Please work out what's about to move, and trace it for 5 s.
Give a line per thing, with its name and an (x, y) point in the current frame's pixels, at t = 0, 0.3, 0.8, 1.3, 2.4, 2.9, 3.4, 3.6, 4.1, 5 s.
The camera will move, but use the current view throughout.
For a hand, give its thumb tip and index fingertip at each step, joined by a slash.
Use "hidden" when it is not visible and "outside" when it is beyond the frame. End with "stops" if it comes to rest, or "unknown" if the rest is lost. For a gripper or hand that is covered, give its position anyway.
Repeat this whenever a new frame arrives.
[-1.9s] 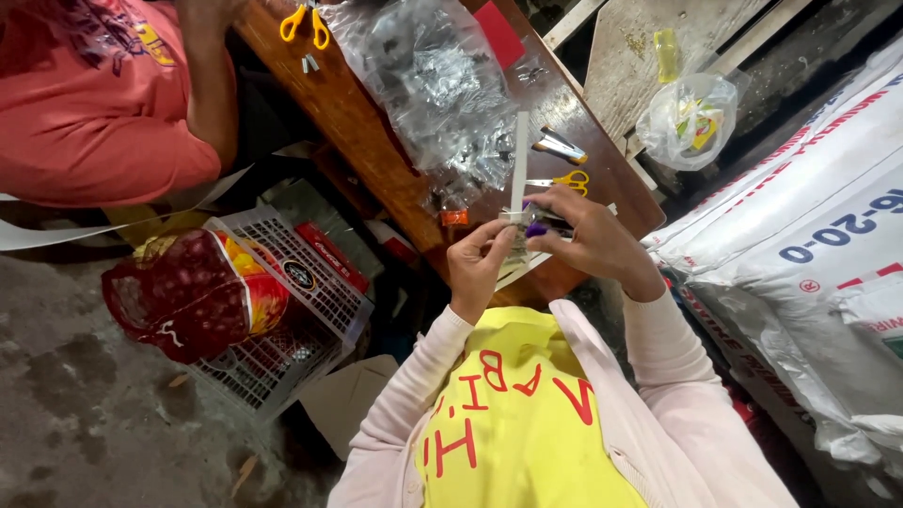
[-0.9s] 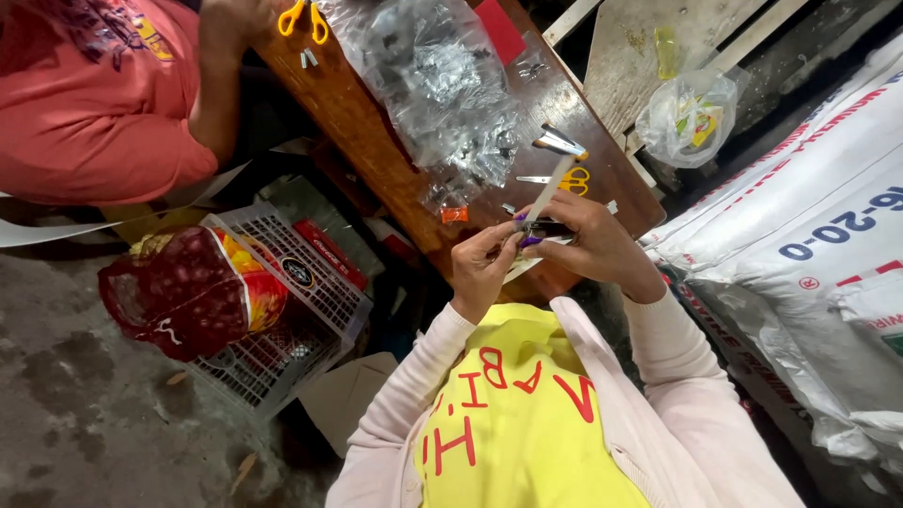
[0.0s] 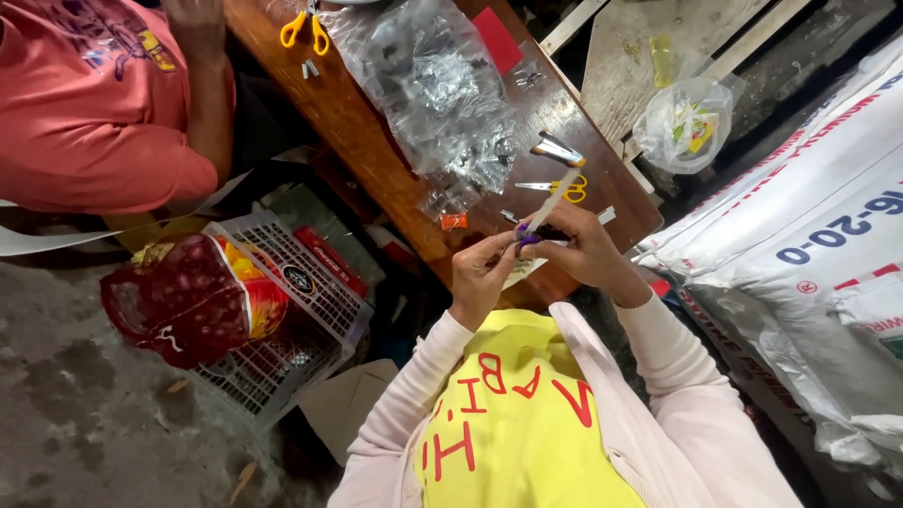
white paper strip with stapled packets: (522, 237) (471, 214) (397, 207) (390, 217) (493, 204) (507, 217) (505, 221) (498, 215) (513, 216) (518, 220)
purple stapler: (536, 236) (542, 218) (517, 208) (553, 235) stops
small clear plastic packet: hidden (453, 200) (453, 200) (449, 197) (521, 229) (508, 263) (501, 269) (505, 242) (518, 248) (523, 237)
left hand: (518, 245)/(524, 232) (472, 225)/(472, 213) (392, 208)/(397, 201) (385, 222)/(395, 217) (483, 208)/(488, 205) (504, 226)/(509, 220) (504, 228)/(510, 224) (497, 221)/(501, 215) (512, 225)/(513, 221) (510, 233)/(517, 228)
right hand: (520, 253)/(521, 234) (532, 234)/(545, 204) (509, 208)/(520, 186) (464, 198)/(460, 191) (516, 211)/(523, 202) (527, 219)/(516, 211) (526, 226)/(526, 224) (541, 205)/(544, 202) (520, 206)/(525, 202) (522, 211)/(523, 210)

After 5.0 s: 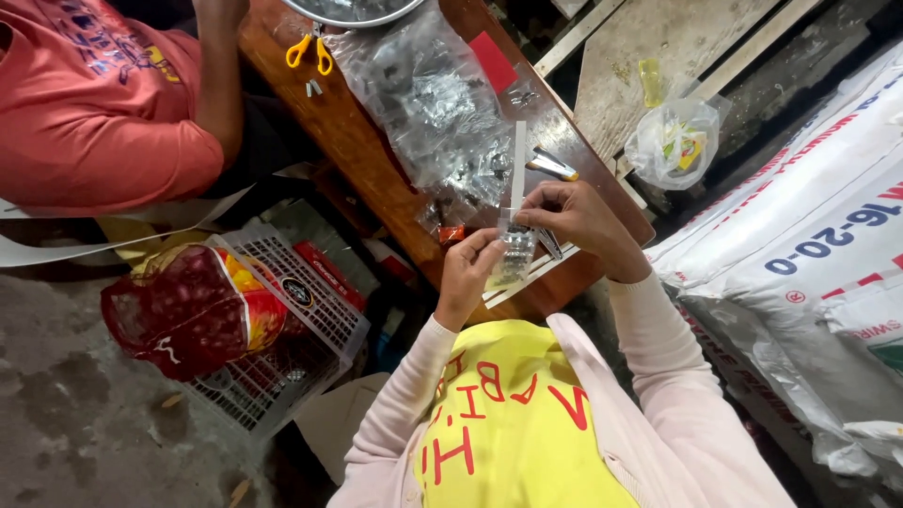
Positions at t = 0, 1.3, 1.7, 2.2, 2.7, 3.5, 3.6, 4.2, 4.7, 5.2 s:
white paper strip with stapled packets: (514, 229) (509, 232) (505, 229) (506, 228) (500, 221) (493, 225) (497, 225) (519, 232) (516, 233) (510, 233)
purple stapler: (549, 244) (549, 244) (549, 244) (549, 244) (546, 240) (548, 223) (556, 215) (553, 198) (553, 192) (553, 207)
left hand: (505, 241)/(512, 236) (511, 235)/(510, 238) (510, 228)/(506, 232) (513, 231)/(508, 234) (499, 222)/(497, 225) (495, 224)/(494, 224) (497, 227)/(496, 227) (524, 247)/(525, 240) (518, 240)/(518, 235) (514, 233)/(514, 233)
right hand: (517, 219)/(518, 218) (513, 224)/(512, 217) (525, 222)/(522, 223) (522, 225)/(526, 229) (532, 227)/(543, 212) (539, 218)/(541, 206) (548, 210)/(546, 192) (523, 217)/(534, 174) (524, 215)/(534, 168) (531, 226)/(533, 183)

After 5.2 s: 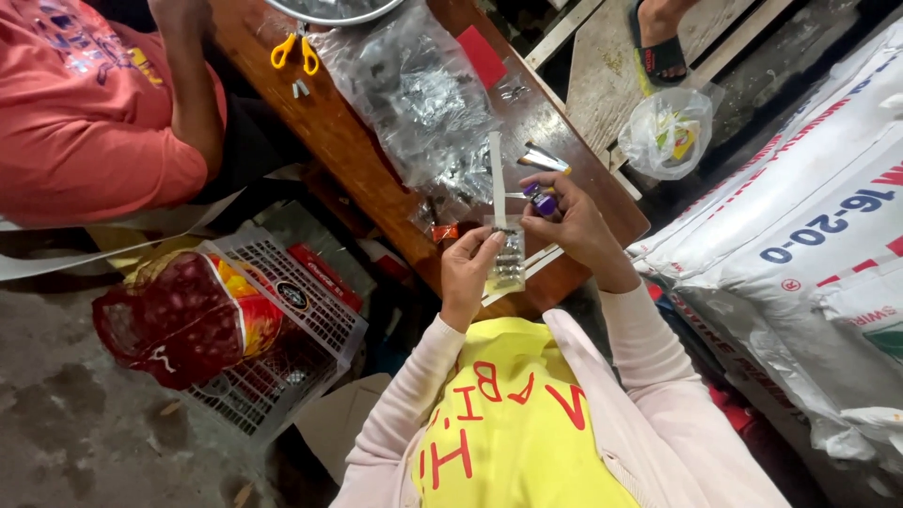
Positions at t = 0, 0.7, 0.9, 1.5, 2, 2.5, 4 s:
white paper strip with stapled packets: (501, 231) (506, 233) (508, 234) (513, 239) (511, 239) (510, 243) (465, 222)
purple stapler: (543, 203) (537, 228) (538, 227) (534, 236) (532, 236) (527, 237) (516, 239)
left hand: (506, 231)/(505, 231) (509, 242)/(508, 233) (508, 244)/(511, 234) (511, 248)/(517, 237) (508, 249)/(514, 235) (508, 249)/(515, 235) (468, 217)/(467, 218)
right hand: (522, 223)/(523, 180) (520, 253)/(515, 213) (522, 251)/(515, 210) (514, 254)/(514, 234) (509, 255)/(515, 236) (511, 249)/(512, 231) (514, 221)/(485, 218)

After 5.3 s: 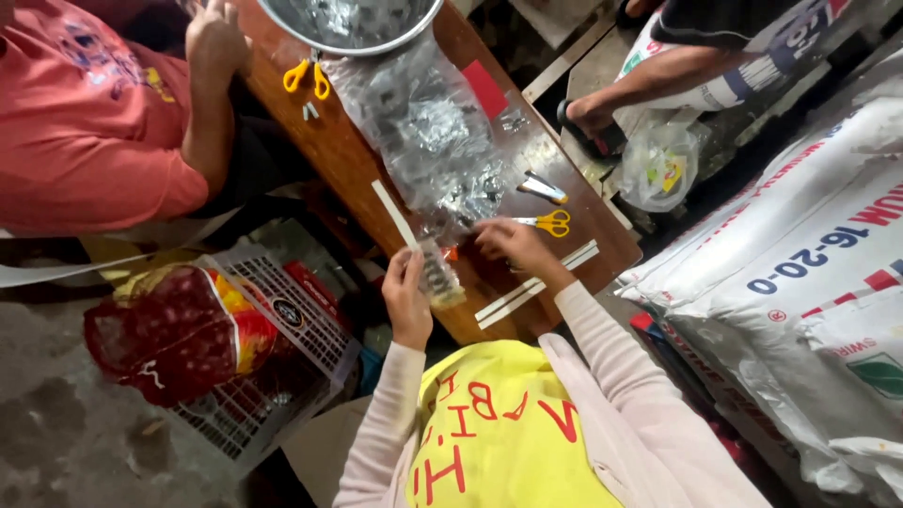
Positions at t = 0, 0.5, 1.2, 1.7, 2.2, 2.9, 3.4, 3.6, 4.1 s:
white paper strip with stapled packets: (418, 251) (379, 273) (373, 285) (388, 283) (422, 272) (447, 274) (475, 272) (473, 268) (476, 263)
small clear plastic packet: hidden (434, 234) (431, 230) (429, 227) (476, 236) (519, 252) (507, 255) (489, 271) (486, 274)
left hand: (419, 251)/(417, 246) (376, 274)/(376, 272) (370, 291)/(371, 283) (384, 289)/(386, 284) (420, 277)/(421, 274) (447, 279)/(449, 280) (477, 283)/(481, 278) (479, 273)/(476, 277) (478, 268)/(476, 268)
right hand: (486, 233)/(477, 224) (489, 210)/(492, 210) (424, 273)/(413, 240) (431, 247)/(432, 243) (463, 248)/(448, 237) (482, 260)/(473, 233) (499, 245)/(497, 231) (503, 262)/(494, 244) (499, 258)/(494, 253)

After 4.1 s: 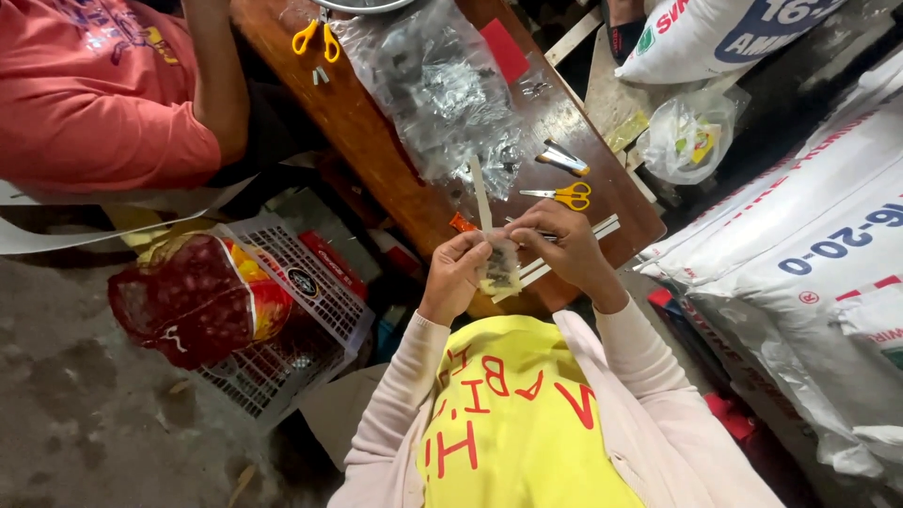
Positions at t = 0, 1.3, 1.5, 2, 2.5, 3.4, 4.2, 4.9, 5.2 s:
white paper strip with stapled packets: (490, 237) (506, 239) (508, 239) (511, 241) (512, 230) (522, 238) (519, 231) stops
small clear plastic packet: (499, 251) (511, 248) (513, 248) (529, 248) (547, 221) (524, 234) stops
left hand: (492, 243)/(489, 243) (505, 248)/(508, 241) (506, 249)/(508, 240) (514, 250)/(516, 241) (522, 235)/(518, 219) (534, 252)/(527, 229) (523, 231)/(520, 222) stops
right hand: (515, 232)/(509, 228) (526, 232)/(522, 217) (527, 228)/(523, 226) (521, 230)/(523, 229) (556, 209)/(561, 214) (524, 222)/(522, 222) (521, 220)/(522, 222) (529, 217)/(525, 220) (531, 216)/(528, 220)

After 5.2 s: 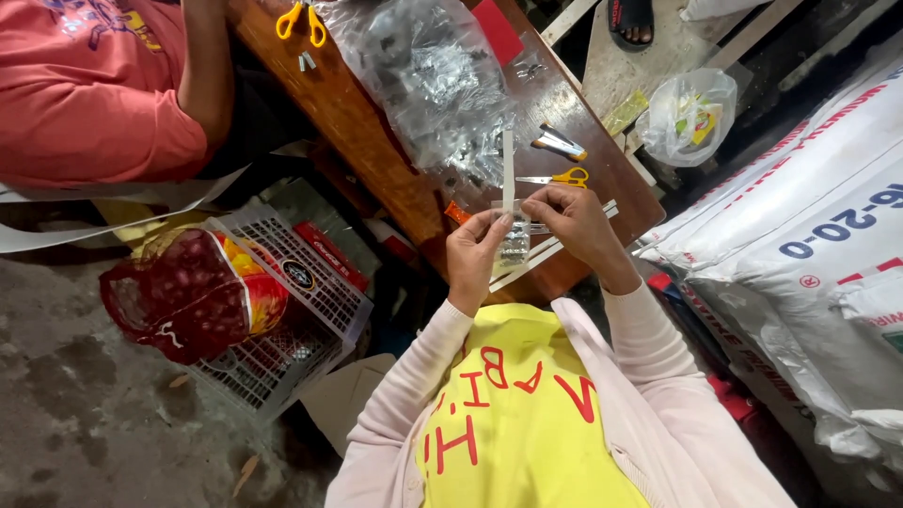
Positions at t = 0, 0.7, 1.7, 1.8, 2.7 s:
white paper strip with stapled packets: (509, 217) (482, 210) (494, 222) (499, 223) (509, 231)
purple stapler: (539, 229) (531, 223) (525, 213) (527, 217) (523, 225)
small clear plastic packet: (514, 226) (490, 221) (497, 232) (500, 234) hidden
left hand: (515, 217)/(510, 208) (482, 204)/(479, 199) (499, 223)/(496, 216) (502, 226)/(501, 218) (506, 237)/(511, 223)
right hand: (524, 206)/(521, 210) (536, 236)/(535, 211) (513, 230)/(506, 196) (510, 237)/(504, 200) (505, 238)/(522, 228)

